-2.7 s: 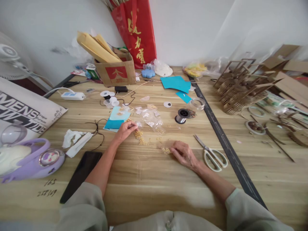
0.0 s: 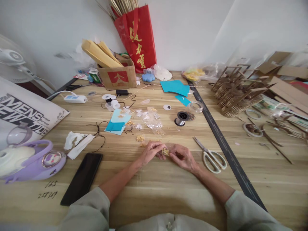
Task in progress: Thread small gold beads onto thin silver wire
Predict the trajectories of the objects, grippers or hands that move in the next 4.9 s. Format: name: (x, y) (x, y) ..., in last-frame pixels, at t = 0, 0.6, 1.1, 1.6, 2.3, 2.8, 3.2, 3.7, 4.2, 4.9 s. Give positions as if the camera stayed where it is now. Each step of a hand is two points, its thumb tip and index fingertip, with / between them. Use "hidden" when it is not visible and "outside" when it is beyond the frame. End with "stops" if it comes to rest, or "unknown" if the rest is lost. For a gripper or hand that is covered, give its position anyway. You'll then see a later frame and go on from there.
left hand: (166, 146)/(168, 151) (168, 151)/(167, 155) (167, 148)/(168, 154) (169, 152)/(166, 155) (166, 146)/(169, 151) (168, 149)/(169, 153) (166, 149)/(169, 152) (166, 149)/(169, 152) (168, 151)/(169, 154) (165, 147)/(167, 149)
right hand: (170, 155)/(171, 157) (171, 154)/(170, 156) (170, 154)/(171, 157) (170, 154)/(171, 156) (174, 148)/(177, 156) (173, 149)/(176, 156) (173, 150)/(174, 154) (172, 150)/(173, 155) (182, 141)/(178, 139) (188, 158)/(188, 162)

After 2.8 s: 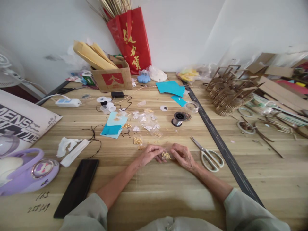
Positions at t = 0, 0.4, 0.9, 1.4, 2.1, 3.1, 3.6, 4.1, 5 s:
small clear bag of gold beads: (166, 155) (166, 155) (165, 154) (164, 157) (166, 153) (165, 149) (165, 148) (160, 144) (158, 141)
white-handled scissors: (207, 156) (207, 156) (207, 156) (207, 156) (207, 156) (206, 153) (214, 153) (204, 154) (179, 156)
left hand: (166, 151)/(168, 154) (165, 151)/(167, 153) (164, 150)/(167, 153) (166, 153)/(167, 156) (163, 149)/(166, 150) (163, 148)/(165, 147) (163, 148)/(164, 146) (159, 143)/(158, 141) (157, 142)/(159, 140)
right hand: (171, 150)/(174, 157) (171, 151)/(172, 155) (170, 151)/(172, 156) (179, 142)/(175, 140) (187, 158)/(187, 163) (210, 159)/(206, 150) (219, 158)/(216, 149) (196, 155)/(194, 143) (173, 159)/(172, 152)

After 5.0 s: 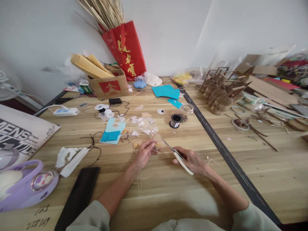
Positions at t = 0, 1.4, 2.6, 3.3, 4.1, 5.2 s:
small clear bag of gold beads: (157, 144) (159, 147) (158, 147) (158, 149) (159, 150) (160, 152)
left hand: (156, 145)/(158, 142) (161, 148)/(158, 145) (159, 146)/(159, 146) (159, 146)/(159, 147) (161, 148)/(161, 148) (162, 149)/(162, 151)

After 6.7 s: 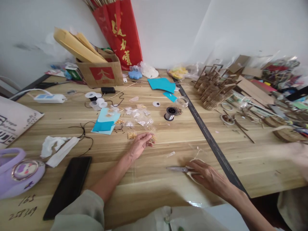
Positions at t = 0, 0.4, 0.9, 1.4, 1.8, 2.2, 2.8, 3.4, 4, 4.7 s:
clear plastic strip: (171, 154) (171, 154) (181, 151) (191, 147) (198, 148) stops
right hand: (195, 173)/(185, 169) (188, 165)/(183, 168) (181, 156)/(175, 158) (198, 151)/(197, 152) (164, 145)/(161, 141) (154, 144)/(153, 143) (154, 141)/(153, 143) stops

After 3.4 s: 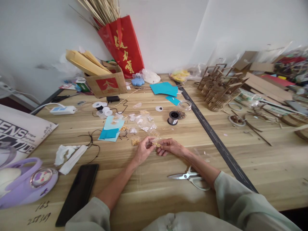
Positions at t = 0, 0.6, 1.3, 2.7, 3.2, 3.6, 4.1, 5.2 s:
small clear bag of gold beads: (157, 144) (157, 144) (155, 143) (157, 143) (156, 142) (153, 140) (153, 142) (148, 143)
left hand: (157, 146)/(155, 140) (156, 145)/(155, 139) (156, 145)/(155, 139) (154, 144)/(152, 143) (154, 142)/(152, 143) (150, 139)/(149, 139) (153, 140)/(151, 137) (149, 137)/(153, 135)
right hand: (158, 147)/(157, 149) (159, 147)/(156, 147) (159, 146)/(157, 147) (161, 144)/(159, 144) (161, 143)/(159, 143) (161, 143)/(159, 143) (161, 143)/(159, 144) (159, 145)/(159, 146)

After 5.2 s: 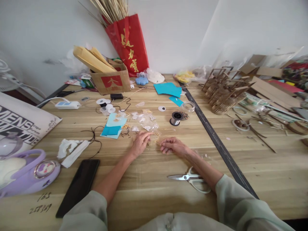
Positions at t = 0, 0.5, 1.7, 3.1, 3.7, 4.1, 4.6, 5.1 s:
thin silver wire: hidden hidden hidden (161, 149) (162, 149) (162, 150) (162, 150) (169, 143)
left hand: (151, 136)/(155, 134) (154, 139)/(158, 135) (159, 146)/(161, 148) (159, 149)/(161, 150) (163, 150)/(161, 151) stops
right hand: (161, 144)/(161, 146) (160, 145)/(160, 147) (161, 158)/(160, 162) (164, 156)/(162, 157) (162, 150)/(163, 150) (162, 150)/(162, 150) (161, 150)/(162, 150) (180, 136)/(179, 137)

